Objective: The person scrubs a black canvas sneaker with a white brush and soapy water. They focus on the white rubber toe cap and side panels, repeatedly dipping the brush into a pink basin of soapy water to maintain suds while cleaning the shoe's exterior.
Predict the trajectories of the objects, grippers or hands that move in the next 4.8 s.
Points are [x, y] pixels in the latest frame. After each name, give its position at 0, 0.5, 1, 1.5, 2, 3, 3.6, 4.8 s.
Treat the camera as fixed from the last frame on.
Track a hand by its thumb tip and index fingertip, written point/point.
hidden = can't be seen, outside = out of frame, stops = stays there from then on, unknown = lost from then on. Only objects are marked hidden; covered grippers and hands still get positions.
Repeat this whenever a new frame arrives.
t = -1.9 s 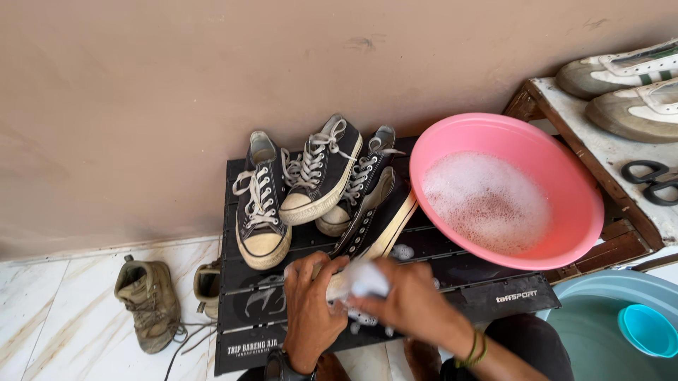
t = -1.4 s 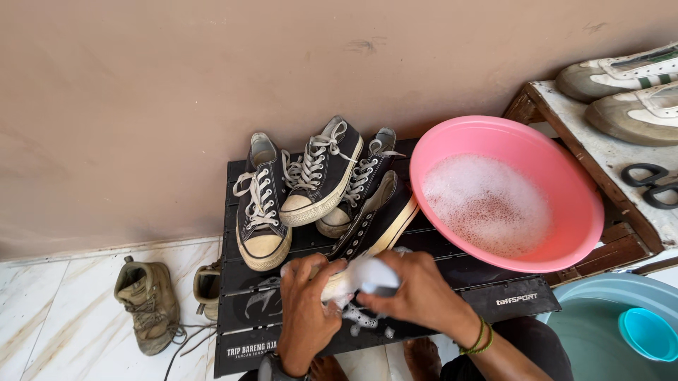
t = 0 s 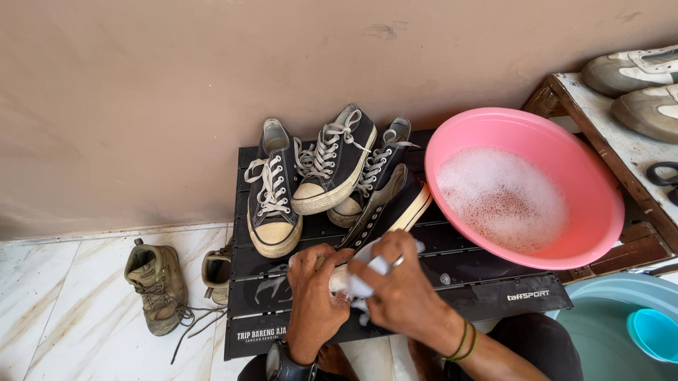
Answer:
white scrub brush: [368, 271] [380, 254] [360, 274] [367, 262] [376, 255] [376, 248] [360, 260] [354, 268]
left hand: [338, 297]/[350, 251] [352, 291]/[351, 253] [340, 297]/[349, 252] [339, 296]/[344, 250] [350, 290]/[343, 255] [348, 282]/[349, 249] [355, 285]/[342, 249] [348, 275]/[346, 254]
right hand: [370, 288]/[352, 267] [386, 267]/[364, 242] [358, 290]/[342, 273] [370, 281]/[345, 248] [378, 267]/[358, 244] [388, 262]/[359, 232] [344, 277]/[345, 246] [357, 281]/[328, 263]

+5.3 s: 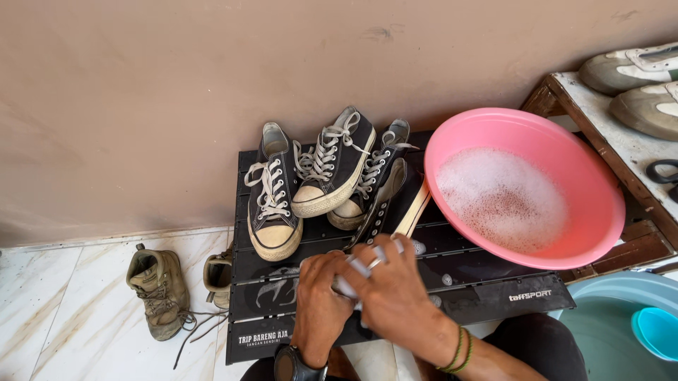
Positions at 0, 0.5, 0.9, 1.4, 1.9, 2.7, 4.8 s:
black canvas sneaker without laces: [383, 226] [379, 227] [376, 229] [373, 233] [369, 233] [368, 233] hidden
white scrub brush: [355, 275] [386, 249] [390, 248] [368, 275] [387, 251] [392, 239] [485, 198]
left hand: [353, 281]/[347, 260] [344, 289]/[346, 254] [349, 287]/[350, 249] [346, 289]/[344, 250] [342, 293]/[348, 253] [358, 279]/[344, 249] unknown
right hand: [370, 288]/[340, 263] [405, 265]/[375, 229] [403, 259]/[377, 233] [371, 275]/[351, 263] [388, 262]/[373, 237] [405, 248]/[380, 225] [495, 216]/[494, 191]

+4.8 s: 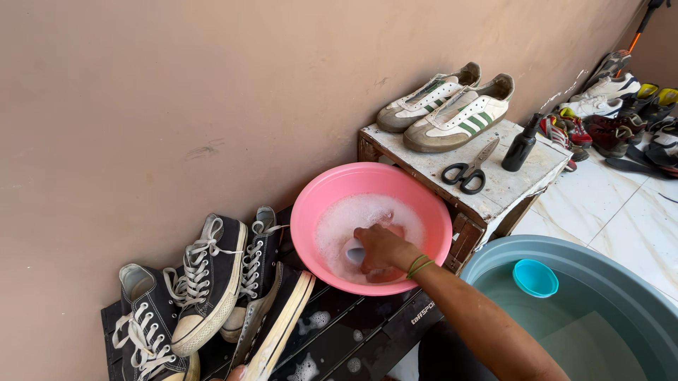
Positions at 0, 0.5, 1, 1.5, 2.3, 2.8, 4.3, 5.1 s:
black canvas sneaker without laces: hidden hidden hidden [267, 328] [253, 348] [253, 351] [249, 355] [259, 344]
white scrub brush: [356, 255] [361, 258] [294, 299] [277, 351] [269, 339] [270, 350] [265, 350] outside
right hand: [368, 268]/[361, 245] [369, 274]/[371, 251] [312, 321]/[293, 286] [301, 345]/[266, 328] [290, 348]/[251, 332] [288, 363]/[250, 347] [280, 360]/[243, 350] outside

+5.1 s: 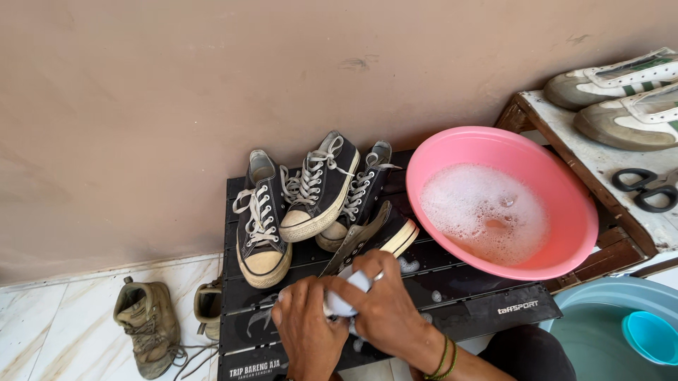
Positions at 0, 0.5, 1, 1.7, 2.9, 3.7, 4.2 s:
black canvas sneaker without laces: [358, 254] [340, 267] stops
white scrub brush: [347, 293] [367, 261] [369, 267] [376, 261] [372, 271] [361, 287] [374, 259]
left hand: [345, 312]/[328, 283] [333, 298]/[317, 275] [342, 312]/[334, 275] stops
right hand: [361, 292]/[338, 271] [384, 275]/[353, 242] [377, 274]/[360, 257] [386, 278]/[364, 251] [359, 288]/[362, 265] [363, 274]/[370, 280] [374, 253]/[386, 272]

